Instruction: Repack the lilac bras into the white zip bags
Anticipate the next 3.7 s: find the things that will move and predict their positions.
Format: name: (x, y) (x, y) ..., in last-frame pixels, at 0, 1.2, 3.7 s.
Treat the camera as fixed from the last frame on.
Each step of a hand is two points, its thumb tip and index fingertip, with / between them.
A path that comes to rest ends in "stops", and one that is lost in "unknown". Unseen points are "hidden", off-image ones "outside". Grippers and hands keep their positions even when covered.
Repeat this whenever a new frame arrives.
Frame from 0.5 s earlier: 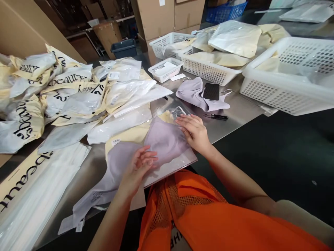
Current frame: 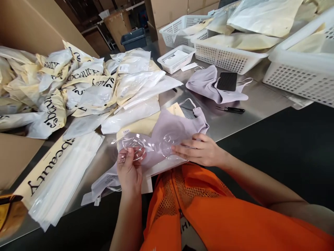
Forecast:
right hand: (182, 152)/(175, 152) (177, 160)/(172, 154) (234, 112)/(233, 113)

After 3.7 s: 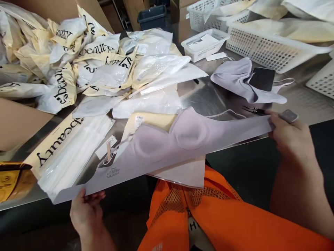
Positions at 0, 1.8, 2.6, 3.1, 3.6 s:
lilac bra: (170, 142) (217, 81) outside (244, 144) (204, 167)
cream and clear zip bag with barcode label: (167, 148) (156, 147) (150, 138) (152, 144) (153, 138)
left hand: (87, 190)/(85, 193) (160, 175)/(159, 162) (162, 159)/(166, 162) (176, 164)/(175, 167) (172, 143)/(170, 153)
right hand: (269, 115)/(265, 116) (200, 71)/(187, 88) unknown

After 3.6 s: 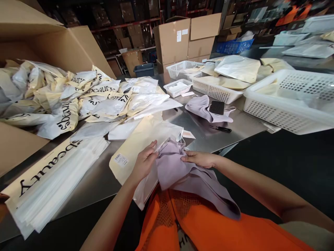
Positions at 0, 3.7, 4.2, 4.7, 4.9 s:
lilac bra: (185, 173) (174, 162) (174, 158) (176, 165) (177, 168)
white zip bag with Sbeauty logo: hidden (70, 165) (59, 161) (127, 160) (138, 162)
left hand: (157, 151)/(156, 160) (76, 157)/(74, 159) (59, 156)/(53, 160) (138, 164)/(138, 168) (162, 168)/(162, 172)
right hand: (180, 158)/(179, 160) (177, 147)/(171, 147) (175, 149)/(172, 147) unknown

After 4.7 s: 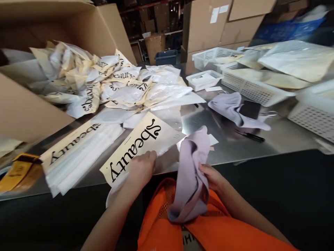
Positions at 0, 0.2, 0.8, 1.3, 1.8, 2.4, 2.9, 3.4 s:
lilac bra: (190, 168) (191, 172) (197, 167) (193, 166) (194, 165) (191, 170) (194, 168) (203, 161)
white zip bag with Sbeauty logo: (140, 152) (149, 156) (148, 160) (145, 161) (149, 155) (142, 165) (142, 164) (154, 148)
left hand: (150, 158)/(149, 162) (173, 167)/(173, 171) (167, 175)/(170, 175) (170, 164)/(172, 168) (161, 165)/(161, 163) (172, 164)/(173, 167) (169, 166)/(171, 166) (149, 176)/(155, 170)

